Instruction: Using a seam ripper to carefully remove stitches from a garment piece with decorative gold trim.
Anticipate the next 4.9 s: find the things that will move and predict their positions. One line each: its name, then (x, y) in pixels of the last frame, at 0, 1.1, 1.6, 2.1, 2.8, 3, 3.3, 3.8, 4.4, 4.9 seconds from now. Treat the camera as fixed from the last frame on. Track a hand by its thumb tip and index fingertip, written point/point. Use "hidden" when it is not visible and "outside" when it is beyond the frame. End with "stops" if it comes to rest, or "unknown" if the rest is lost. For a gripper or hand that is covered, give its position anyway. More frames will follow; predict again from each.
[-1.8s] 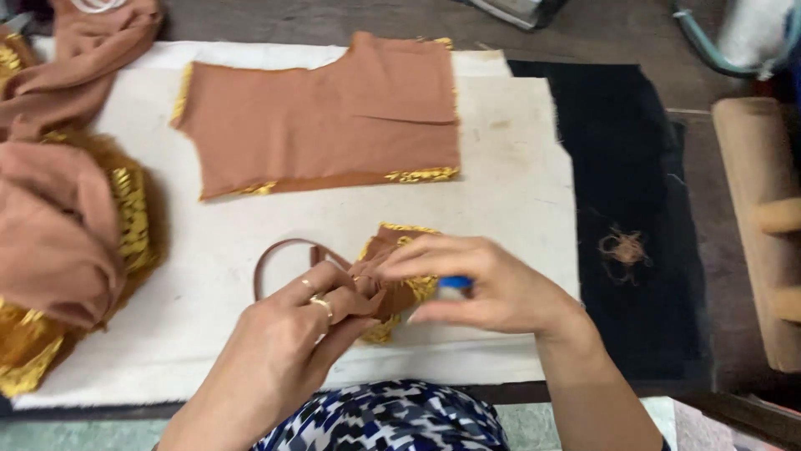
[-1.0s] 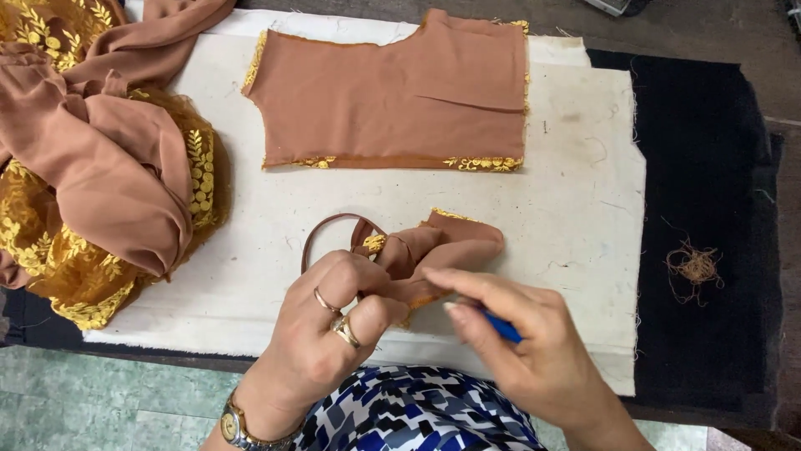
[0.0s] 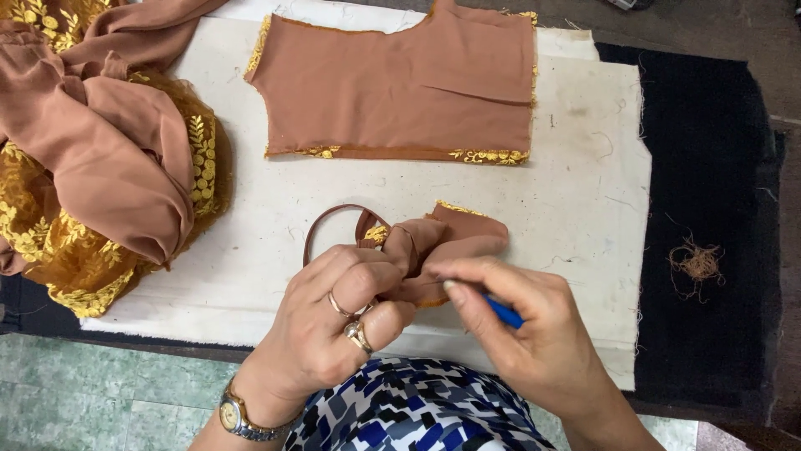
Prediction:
blue seam ripper: (499, 309) (490, 314) (480, 304) (551, 244) (510, 285) (525, 305) (507, 313) (505, 309) (494, 314) (491, 313)
brown garment piece with gold trim and zipper: (428, 252) (427, 251) (428, 250) (418, 254) (420, 253) (418, 252) (419, 252) (417, 252) stops
left hand: (400, 294)/(399, 285) (398, 293)/(398, 280) (406, 293)/(404, 289) (367, 272)/(357, 298) (390, 274)/(408, 275) (402, 287)/(406, 289) (401, 291)/(405, 296) (402, 288)/(406, 287) (402, 289)/(401, 295) (400, 289)/(402, 295)
right hand: (454, 290)/(434, 270) (443, 306)/(427, 271) (430, 296)/(420, 279) (506, 235)/(514, 231) (470, 266)/(470, 257) (475, 282)/(449, 247) (456, 302)/(435, 271) (453, 295)/(432, 269) (443, 302)/(425, 270) (442, 302)/(423, 269)

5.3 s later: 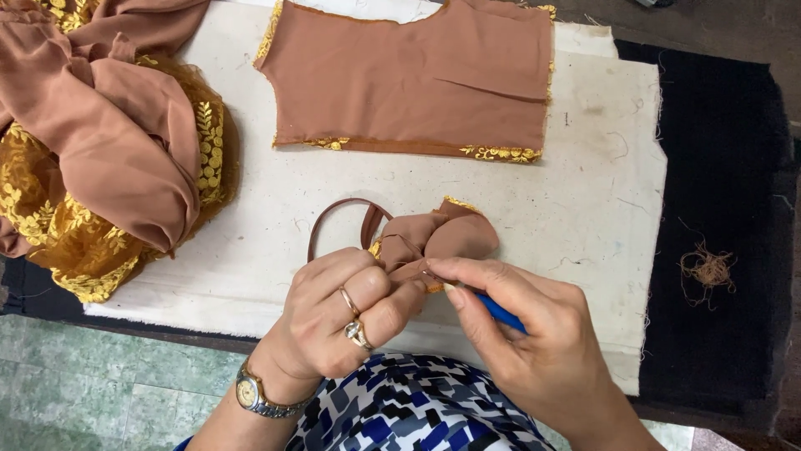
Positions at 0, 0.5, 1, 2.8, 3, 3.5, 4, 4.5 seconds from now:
blue seam ripper: (499, 312) (493, 315) (493, 317) (531, 252) (689, 241) (657, 286) (757, 268) (495, 265)
brown garment piece with gold trim and zipper: (427, 246) (429, 245) (431, 242) (428, 262) (397, 259) (423, 252) (423, 260) (410, 252)
left hand: (418, 280)/(416, 284) (420, 283)/(422, 279) (429, 283)/(437, 274) (412, 267)/(440, 234) (371, 282)/(351, 297) (391, 254)/(397, 231) (393, 258)/(403, 235) (383, 256)/(411, 226)
right hand: (454, 294)/(434, 265) (452, 291)/(442, 259) (457, 283)/(441, 255) (511, 251)/(518, 253) (657, 228)/(661, 229) (658, 286)/(662, 261) (714, 234)/(715, 256) (452, 263)/(446, 256)

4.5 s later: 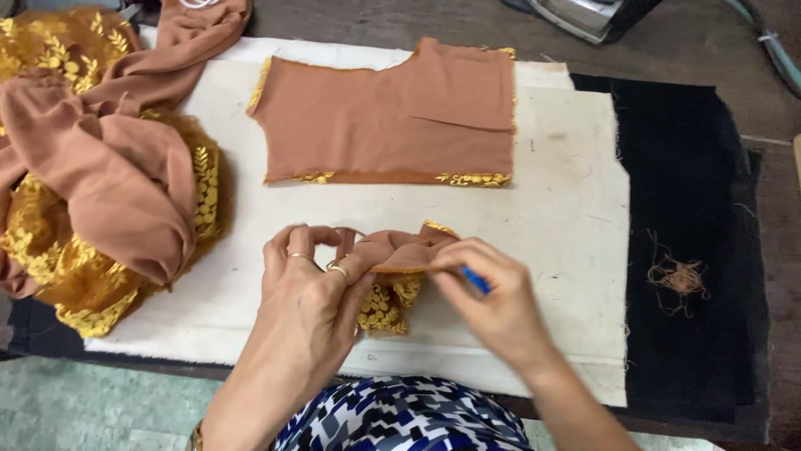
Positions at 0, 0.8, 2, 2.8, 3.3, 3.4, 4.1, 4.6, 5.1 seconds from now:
blue seam ripper: (474, 278) (536, 253) (492, 317) (495, 314) (493, 314) (490, 310) (489, 309) (502, 283) (503, 274)
brown garment piece with gold trim and zipper: (394, 269) (421, 279) (409, 270) stops
left hand: (369, 274)/(393, 245) (415, 287)/(405, 310) (414, 291)/(423, 301) (417, 291)/(416, 307) (414, 287)/(418, 303) (416, 287)/(415, 308) (417, 285)/(412, 305) (419, 290)/(419, 304) (411, 290)/(425, 300)
right hand: (435, 279)/(429, 272) (496, 254)/(484, 254) (448, 309)/(429, 277) (447, 294)/(430, 277) (446, 303)/(426, 273) (445, 295)/(426, 273) (444, 293)/(427, 275) (456, 287)/(451, 259) (457, 272)/(459, 271)

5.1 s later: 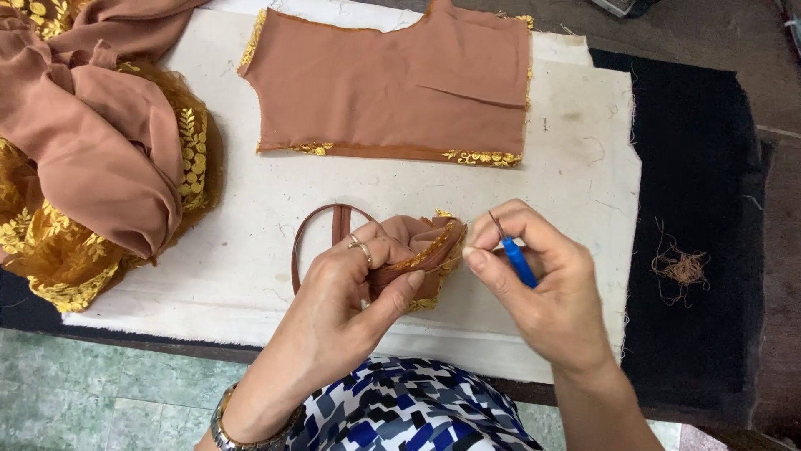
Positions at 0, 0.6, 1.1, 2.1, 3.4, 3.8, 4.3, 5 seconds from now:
blue seam ripper: (517, 261) (561, 291) (504, 255) (541, 297) (502, 300) (502, 300) (497, 302) (504, 305)
left hand: (419, 274)/(433, 285) (406, 279)/(411, 280) (396, 282)/(404, 267) (427, 277)/(418, 290) (424, 281)/(404, 294) (427, 281)/(410, 294) (420, 266)/(426, 275) (422, 269)/(429, 275)
right hand: (468, 257)/(470, 256) (522, 295)/(509, 311) (454, 269)/(452, 272) (491, 269)/(456, 238) (452, 292)/(428, 264) (452, 290)/(426, 269) (446, 289)/(429, 259) (450, 292)/(433, 260)

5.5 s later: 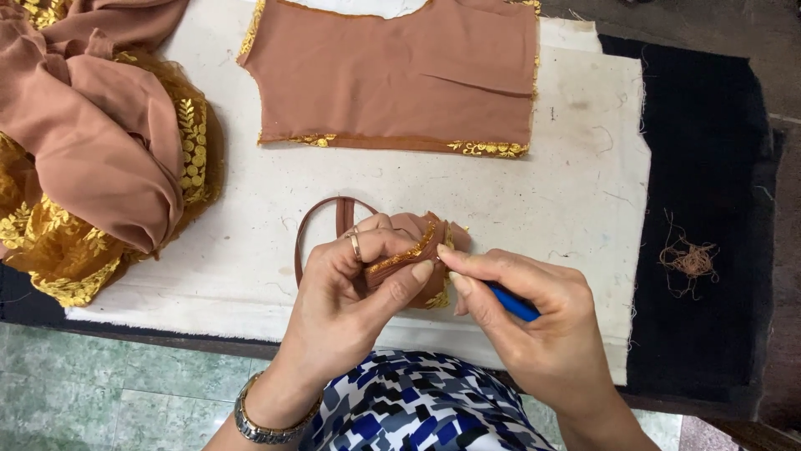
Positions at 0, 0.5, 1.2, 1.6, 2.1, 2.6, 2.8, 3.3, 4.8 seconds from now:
blue seam ripper: (509, 301) (506, 307) (511, 272) (499, 274) (550, 252) (707, 252) (730, 250) (603, 240) (502, 292)
brown garment piece with gold trim and zipper: (412, 252) (415, 253) (421, 242) (425, 245) (408, 251) (409, 250) (413, 249) (434, 243) (415, 235)
left hand: (429, 264)/(433, 271) (439, 266)/(441, 282) (420, 245)/(427, 245) (420, 243)/(427, 258) (372, 242)/(387, 253) (379, 254)/(385, 259) (385, 260)/(390, 255) (434, 283)/(442, 281) (426, 268)/(419, 274)
right hand: (455, 284)/(438, 257) (459, 278)/(451, 257) (458, 265)/(462, 249) (444, 273)/(452, 273) (532, 236)/(532, 243) (690, 243)/(688, 248) (707, 248)/(698, 244) (571, 233)/(549, 224) (451, 276)/(431, 246)

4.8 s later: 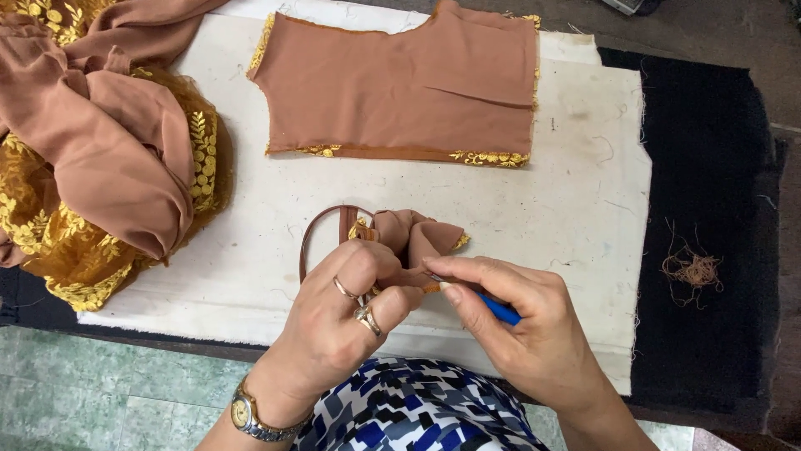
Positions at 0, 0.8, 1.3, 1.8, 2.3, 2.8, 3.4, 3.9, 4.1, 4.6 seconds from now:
blue seam ripper: (496, 307) (493, 263) (522, 241) (520, 269) (535, 267) (495, 313) (491, 311) (477, 315) stops
left hand: (421, 282)/(414, 289) (415, 274)/(400, 297) (377, 252)/(362, 290) (400, 277)/(399, 264) (386, 263)/(401, 278) (398, 282)/(408, 288) (400, 280)/(409, 289) (399, 278)/(408, 286) (402, 270)/(407, 285) (415, 274)/(420, 281)
right hand: (445, 291)/(427, 261) (437, 277)/(445, 280) (477, 239)/(487, 253) (480, 255)/(474, 259) (494, 259)/(482, 224) (442, 297)/(424, 262) (441, 294)/(421, 262) (437, 285)/(424, 259) (435, 283)/(430, 261) (438, 280)/(433, 261)

